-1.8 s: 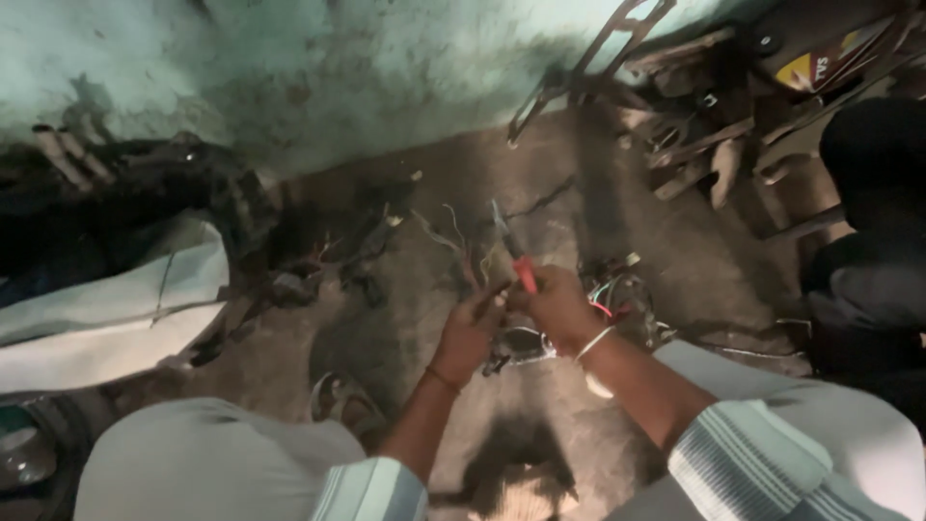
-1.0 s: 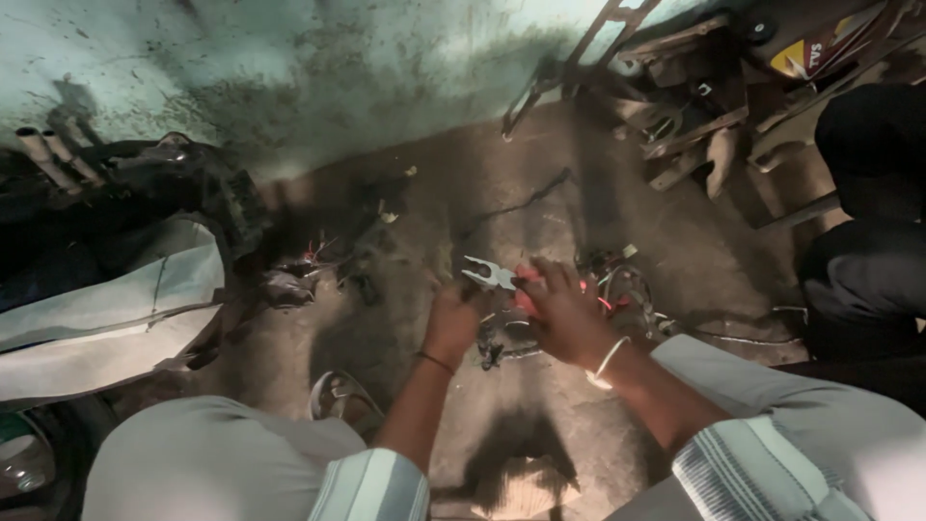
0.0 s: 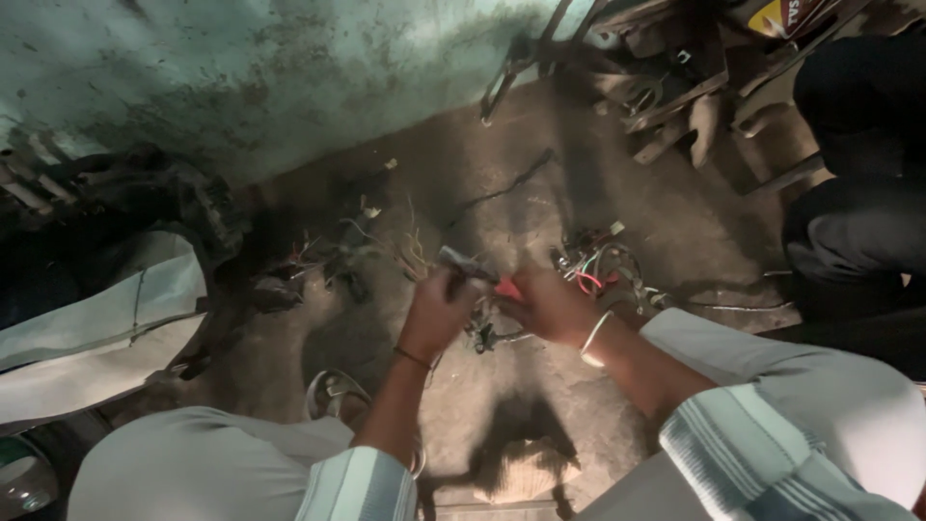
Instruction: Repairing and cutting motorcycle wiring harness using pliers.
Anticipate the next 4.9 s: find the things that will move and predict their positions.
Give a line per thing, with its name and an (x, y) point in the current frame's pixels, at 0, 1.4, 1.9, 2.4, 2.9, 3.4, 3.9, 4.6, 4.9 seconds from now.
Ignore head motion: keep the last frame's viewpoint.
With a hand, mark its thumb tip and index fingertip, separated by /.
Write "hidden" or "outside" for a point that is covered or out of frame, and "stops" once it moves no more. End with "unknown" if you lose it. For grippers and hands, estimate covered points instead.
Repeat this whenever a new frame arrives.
red-handled pliers: (491, 279) (570, 245) (538, 243) (523, 251) (508, 265) (524, 259) (496, 254) (494, 272) (497, 271)
left hand: (479, 285)/(479, 278) (505, 277)/(479, 284) (501, 283)/(483, 246) (461, 270)/(447, 255) (453, 255)/(440, 267) (421, 249)/(411, 244) (451, 258)/(452, 252) (453, 266)/(451, 261) (459, 269)/(462, 257)
right hand: (497, 306)/(507, 288) (546, 253)/(541, 234) (512, 263)/(512, 260) (506, 266)/(500, 262) (495, 289)/(490, 274) (508, 278)/(503, 272) (503, 284)/(506, 240) (499, 306)/(500, 269) (495, 306)/(502, 298)

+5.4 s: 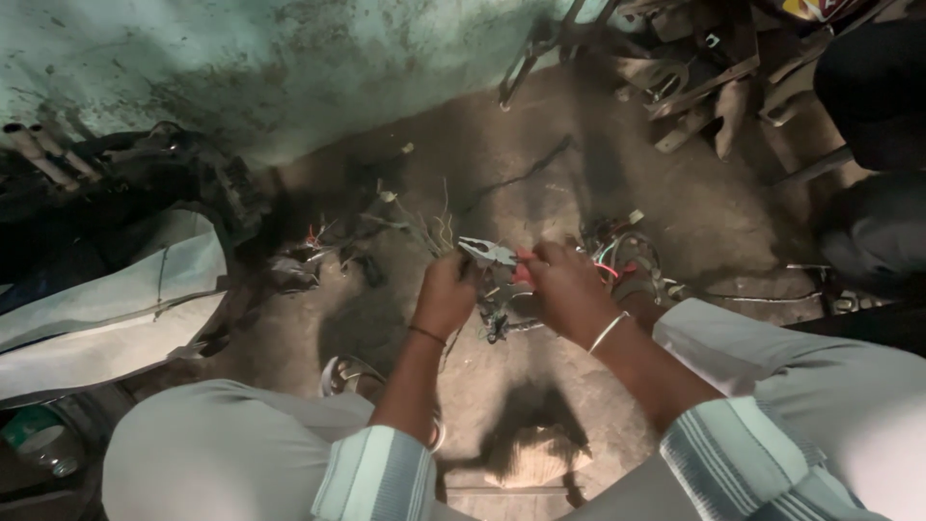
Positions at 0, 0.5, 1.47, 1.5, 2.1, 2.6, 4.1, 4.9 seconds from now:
red-handled pliers: (515, 262) (515, 270) (523, 268) (522, 268) (530, 268) (571, 248) (524, 273) (526, 268)
motorcycle wiring harness: (489, 298) (495, 295) (493, 293) (493, 293) (488, 295) (513, 292) (496, 296) (510, 291)
left hand: (479, 264)/(484, 259) (512, 283)/(487, 255) (496, 265)/(478, 271) (495, 265)/(478, 271) (498, 253)/(470, 263) (497, 252)/(493, 249) (486, 265)/(484, 264) (506, 264)/(487, 274)
right hand: (526, 291)/(523, 263) (517, 301)/(516, 291) (517, 305)/(507, 298) (516, 305)/(506, 300) (519, 304)/(509, 276) (546, 265)/(547, 245) (539, 304)/(527, 268) (529, 307)/(526, 296)

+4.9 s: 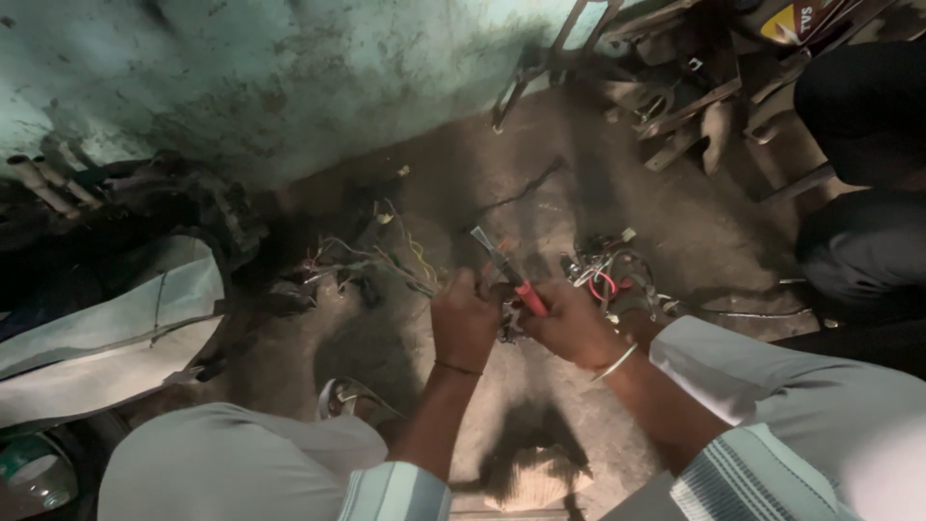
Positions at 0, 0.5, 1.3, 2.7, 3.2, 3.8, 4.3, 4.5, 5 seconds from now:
red-handled pliers: (518, 285) (539, 279) (552, 263) (527, 302) (531, 297) (557, 260) (573, 256) (570, 256) (550, 254)
left hand: (498, 281)/(479, 292) (489, 273)/(465, 290) (501, 287)/(509, 286) (487, 278)/(488, 261) (484, 273)/(476, 256) (501, 280)/(488, 253) (474, 273)/(472, 262) (458, 270)/(444, 254) (526, 295)/(533, 280)
right hand: (521, 324)/(519, 313) (525, 307)/(518, 279) (524, 266)/(522, 259) (503, 309)/(499, 308) (510, 299)/(509, 303) (527, 268)/(526, 257) (542, 264)/(553, 265) (539, 262)/(549, 262) (529, 267)/(536, 263)

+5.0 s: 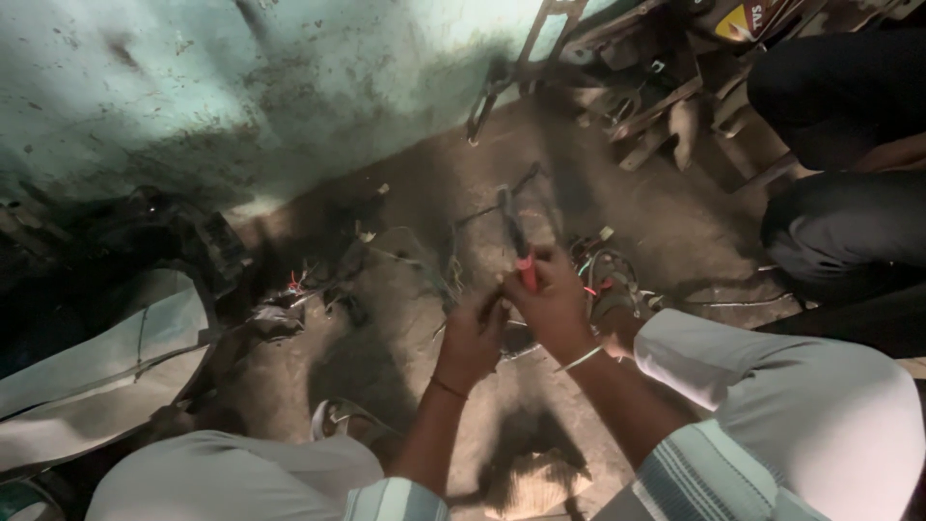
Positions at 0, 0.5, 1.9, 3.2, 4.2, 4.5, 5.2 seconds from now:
red-handled pliers: (524, 260) (544, 282) (505, 297) (525, 308) (581, 265) (573, 268) (583, 265)
motorcycle wiring harness: (498, 316) (484, 320) (482, 330) (479, 320) (524, 322) (530, 319) (515, 319)
left hand: (504, 302)/(510, 286) (467, 284)/(470, 277) (498, 317)/(479, 292) (476, 288)/(462, 300) (523, 299)/(511, 315) (525, 304)/(520, 314) (501, 295)/(499, 288)
right hand: (504, 275)/(511, 270) (522, 287)/(519, 271) (511, 322)/(511, 307) (511, 329)/(504, 315) (541, 281)/(546, 277) (542, 282)/(545, 277) (557, 283)/(560, 278)

